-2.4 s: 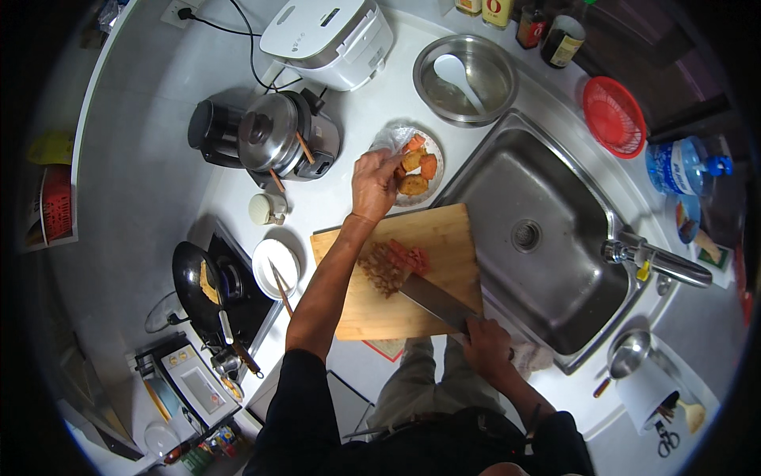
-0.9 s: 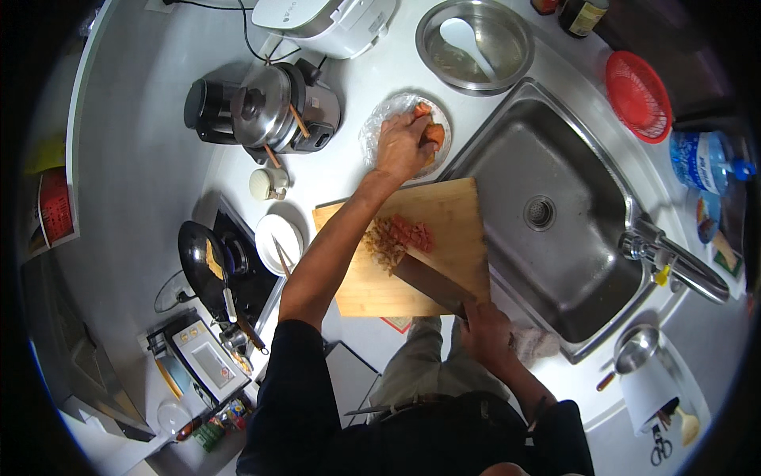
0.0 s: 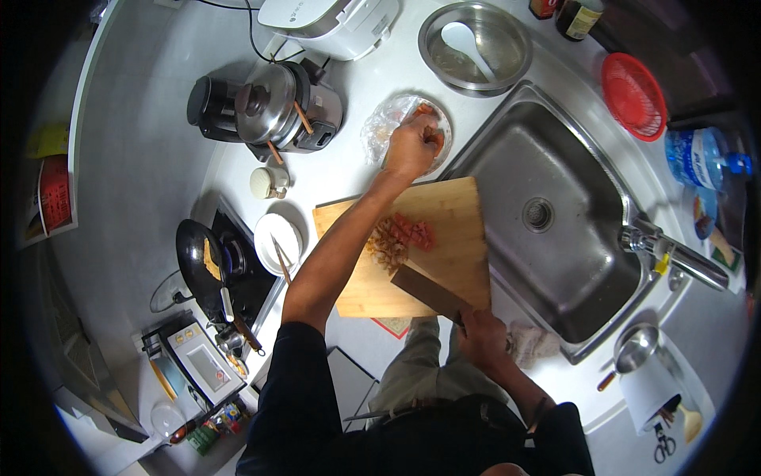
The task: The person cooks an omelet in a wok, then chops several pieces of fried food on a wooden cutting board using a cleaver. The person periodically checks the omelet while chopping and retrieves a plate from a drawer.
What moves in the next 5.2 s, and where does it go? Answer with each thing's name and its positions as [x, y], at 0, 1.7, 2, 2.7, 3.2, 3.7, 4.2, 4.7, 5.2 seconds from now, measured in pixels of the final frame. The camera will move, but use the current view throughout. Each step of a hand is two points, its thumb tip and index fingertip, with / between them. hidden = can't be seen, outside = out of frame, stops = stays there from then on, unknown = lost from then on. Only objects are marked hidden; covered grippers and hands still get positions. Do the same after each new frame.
cleaver with dark handle: [430, 293] [430, 295] [428, 294] [429, 297] [399, 271] [401, 270] [382, 275] [380, 277] [404, 267]
golden fried food piece: hidden [424, 157] [413, 162] [391, 170] [340, 268] [362, 273] [370, 275] stops
left hand: [433, 138]/[432, 127] [415, 165]/[418, 149] [423, 160]/[419, 152] [377, 172]/[382, 159] [344, 272]/[340, 261] [367, 281]/[364, 271] [374, 275]/[371, 269] [374, 274]/[372, 272] [370, 276]/[363, 259]
right hand: [461, 326]/[463, 314] [462, 329]/[465, 315] [460, 327]/[463, 313] [455, 332]/[457, 320] [426, 304]/[433, 302] [427, 303]/[430, 295] [417, 303]/[423, 303] [418, 307]/[420, 306] [425, 302]/[432, 302]

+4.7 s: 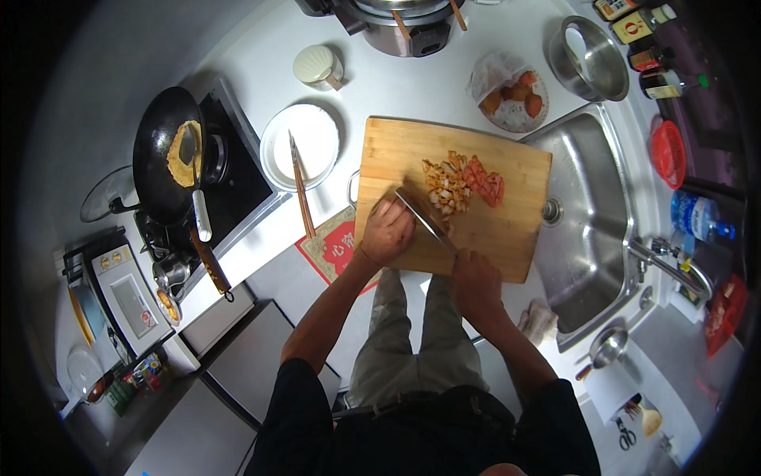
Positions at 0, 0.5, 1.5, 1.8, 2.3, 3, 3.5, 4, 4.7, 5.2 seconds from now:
cleaver with dark handle: [426, 221] [460, 216] [507, 232] [505, 229] [513, 229] [515, 194] stops
golden fried food piece: [417, 212] [418, 209] [480, 123] hidden hidden hidden hidden hidden hidden hidden
metal spatula with white handle: [196, 184] [196, 184] [196, 184] [196, 184] [196, 184] [196, 184] [192, 170] [163, 140] [209, 161] [180, 161]
omelet: [183, 154] [183, 154] [183, 154] [183, 154] [183, 154] [183, 154] [183, 154] [183, 154] [181, 152] [152, 164]
left hand: [411, 218]/[410, 215] [406, 218]/[410, 196] [476, 126]/[483, 113] [510, 102]/[514, 92] [502, 98]/[507, 86] [324, 289]/[320, 279] [250, 256]/[259, 242] [250, 237]/[260, 234] [251, 241]/[261, 233] [252, 243]/[263, 235]
right hand: [457, 265]/[462, 264] [470, 260]/[474, 262] [511, 275]/[513, 272] [510, 274]/[513, 272] [516, 275]/[519, 265] [394, 241]/[399, 216] [235, 183]/[233, 160] [174, 109]/[179, 94] [238, 161]/[243, 153] [238, 166]/[215, 150]

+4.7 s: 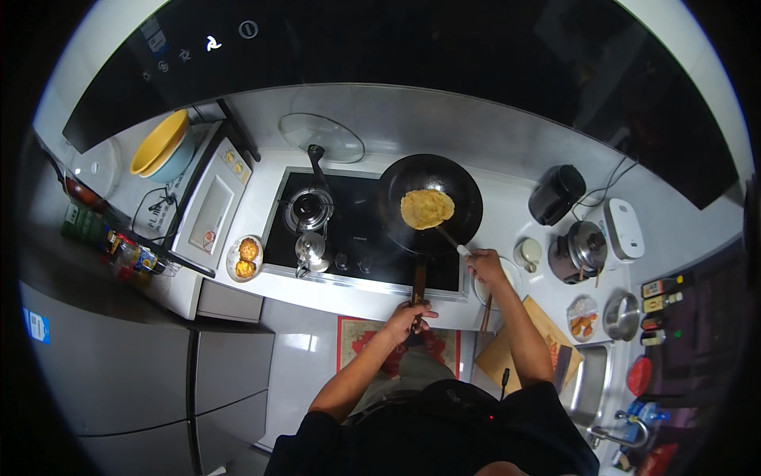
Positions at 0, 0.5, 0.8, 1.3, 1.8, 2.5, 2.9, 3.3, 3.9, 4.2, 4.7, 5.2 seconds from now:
metal spatula with white handle: [452, 240] [466, 231] [463, 224] [444, 257] [457, 239] [458, 233] [455, 236] [444, 235] [449, 244] [449, 219] [440, 237] [450, 244]
omelet: [427, 208] [426, 199] [417, 220] [426, 212] [429, 210] [427, 211] [430, 214] [418, 214] [420, 229] [426, 193] [407, 223] [424, 225]
left hand: [428, 305]/[429, 305] [428, 307]/[429, 307] [425, 318]/[428, 318] [423, 321]/[428, 321] [425, 321]/[430, 323] [425, 320]/[430, 324] [422, 321]/[429, 324] [420, 323]/[426, 328] [416, 323]/[423, 327] [418, 323]/[425, 328] [413, 322]/[419, 327] [412, 321]/[418, 327]
right hand: [465, 258]/[465, 255] [487, 269]/[485, 250] [484, 282]/[490, 263] [465, 297]/[469, 277] [479, 265]/[481, 254] [479, 256]/[480, 247] [476, 258]/[479, 252] [471, 253]/[473, 249] [481, 251]/[480, 253] [472, 244]/[474, 238] [470, 244]/[470, 247] [473, 260]/[472, 259]

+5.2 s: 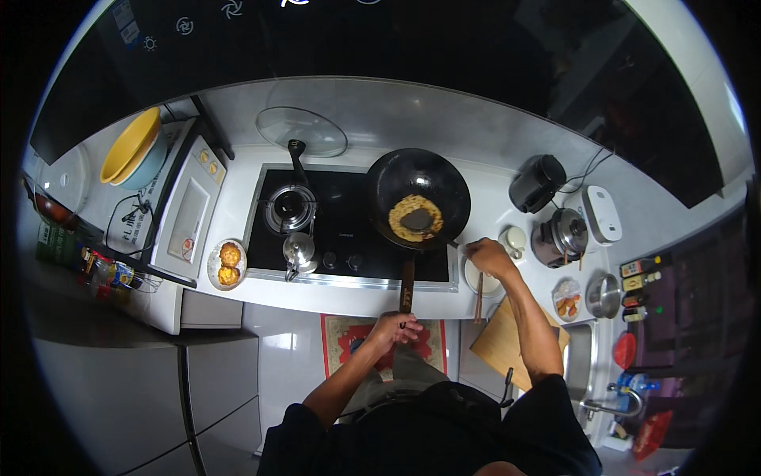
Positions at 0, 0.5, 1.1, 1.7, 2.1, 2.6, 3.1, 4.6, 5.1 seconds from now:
metal spatula with white handle: [444, 237] [455, 211] [440, 229] [438, 240] stops
omelet: [415, 219] [413, 203] stops
drawer with wire dish rack: hidden hidden hidden hidden hidden [339, 312] [339, 314] [338, 380] [341, 361]
white patterned plate: hidden hidden hidden hidden hidden hidden hidden [319, 305] [303, 325]
left hand: [408, 315]/[414, 320] [408, 315]/[415, 320] [398, 326]/[404, 324] [386, 356]/[394, 348] [352, 327]/[355, 321] [341, 308]/[340, 304] [340, 302]/[339, 295] [343, 392]/[345, 386] [343, 373]/[342, 370]
right hand: [466, 251]/[464, 250] [472, 239]/[475, 231] [459, 248]/[464, 248] [383, 358]/[382, 346] [424, 363]/[421, 358] [403, 384]/[401, 381] [402, 387]/[401, 384] [336, 312]/[334, 302] [324, 323]/[325, 319]

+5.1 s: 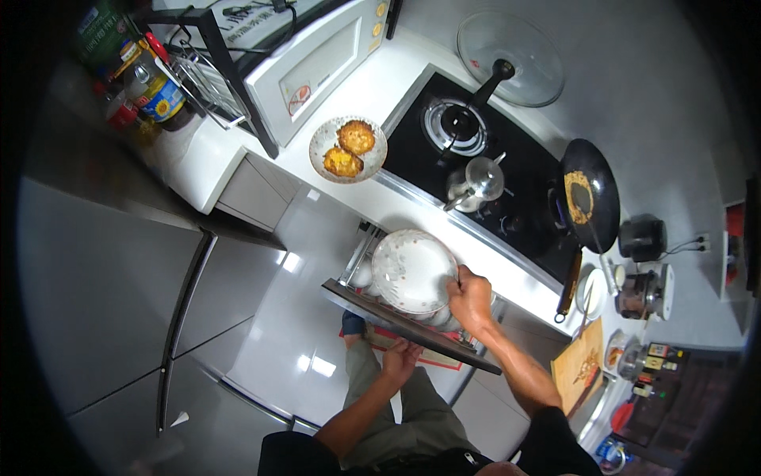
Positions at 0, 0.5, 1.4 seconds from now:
drawer with wire dish rack: [410, 326] [430, 284] hidden
white patterned plate: [414, 271] [450, 123] [465, 118]
left hand: [405, 340]/[406, 336] [417, 315]/[420, 307] [413, 307]/[416, 301]
right hand: [449, 280]/[449, 275] [483, 149]/[483, 148] [484, 134]/[490, 141]

